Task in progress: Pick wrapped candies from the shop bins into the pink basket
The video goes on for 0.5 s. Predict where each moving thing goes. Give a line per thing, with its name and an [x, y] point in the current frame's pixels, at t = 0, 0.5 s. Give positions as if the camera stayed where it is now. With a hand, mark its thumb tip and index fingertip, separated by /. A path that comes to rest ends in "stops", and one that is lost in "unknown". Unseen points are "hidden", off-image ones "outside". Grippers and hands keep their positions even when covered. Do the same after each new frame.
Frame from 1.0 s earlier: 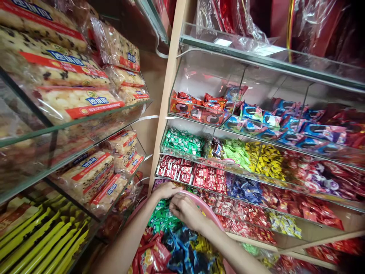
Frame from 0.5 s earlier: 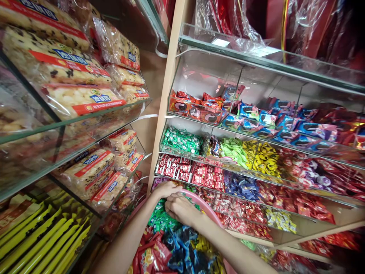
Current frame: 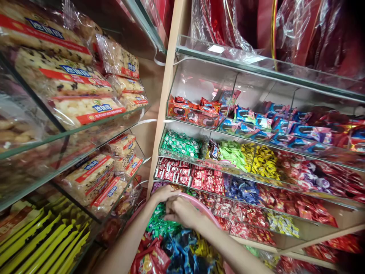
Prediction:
right hand: [165, 216]/[169, 213] [181, 153]/[184, 151]

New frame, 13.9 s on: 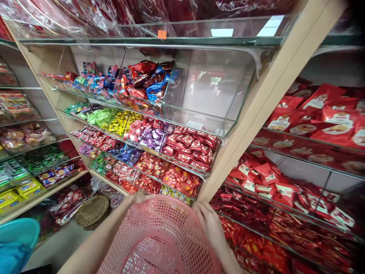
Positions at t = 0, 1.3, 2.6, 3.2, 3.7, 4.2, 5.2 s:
pink perforated plastic basket: [160, 244] [159, 251] [161, 244] [157, 241] [155, 239] [154, 225] [156, 237]
left hand: [154, 196]/[148, 201] [159, 192]/[148, 196] [159, 190]/[149, 196] [158, 190]/[147, 194] stops
right hand: [199, 209]/[193, 204] [163, 215]/[165, 217] [187, 195]/[190, 199] [191, 193]/[190, 198] [182, 195]/[181, 198] [180, 195]/[182, 189] [182, 198]/[174, 196]

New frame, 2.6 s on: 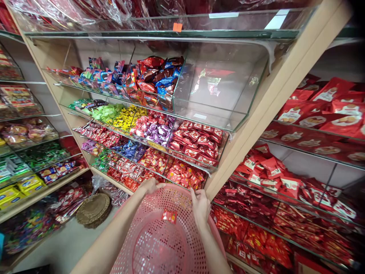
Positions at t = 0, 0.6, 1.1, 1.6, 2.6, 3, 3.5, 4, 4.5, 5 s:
pink perforated plastic basket: [168, 236] [165, 233] [163, 231] [160, 218] [163, 230] [162, 233] [164, 235] [164, 237] [161, 239] [162, 240]
red and orange candy packet: hidden hidden [180, 182] [176, 180] [179, 189] [169, 196] [168, 233] [167, 236] [165, 239] [159, 239]
right hand: [193, 189]/[195, 193] [196, 188]/[196, 193] [190, 188]/[188, 192] [187, 188]/[188, 183] [189, 191]/[180, 189] [173, 202]/[175, 191] [174, 211]/[171, 204] [180, 239]/[170, 226] [175, 244]/[172, 232] [163, 222]/[165, 221]

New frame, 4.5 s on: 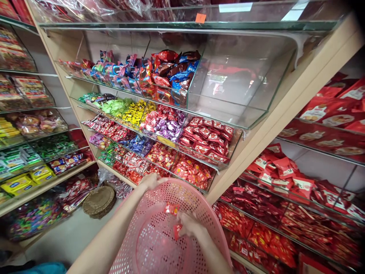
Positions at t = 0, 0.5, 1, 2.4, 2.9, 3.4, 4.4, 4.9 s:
red and orange candy packet: [171, 209] [171, 208] [170, 210] [168, 197] [170, 207] [165, 208] stops
red and orange candy packet: [177, 231] [171, 228] [164, 225] stops
left hand: [167, 179]/[158, 186] [168, 179]/[159, 185] [166, 178]/[162, 180] [164, 187]/[166, 190] unknown
right hand: [182, 236]/[179, 226] [171, 215]/[172, 214] [170, 216]/[172, 207] [177, 193]/[177, 198] [176, 199]/[177, 204] [170, 232]/[170, 215] [202, 176]/[203, 174] [203, 173]/[203, 175]

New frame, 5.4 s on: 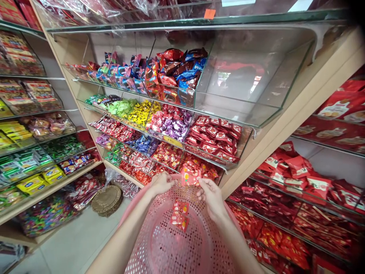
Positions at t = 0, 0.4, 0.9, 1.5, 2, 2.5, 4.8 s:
pink perforated plastic basket: [181, 230] [181, 234] [181, 231] [177, 228] [174, 223] [172, 224] [174, 230]
red and orange candy packet: [190, 177] [181, 200] [195, 215] [188, 216] [185, 212] stops
left hand: [176, 181]/[171, 186] [177, 183]/[171, 188] [178, 182]/[173, 186] [172, 183]/[168, 185] [167, 179]/[162, 185] stops
right hand: [199, 181]/[200, 183] [187, 198]/[189, 202] [195, 205]/[189, 208] [186, 195]/[187, 198] [194, 170]/[198, 177] [198, 168]/[199, 172] [185, 238]/[179, 217]

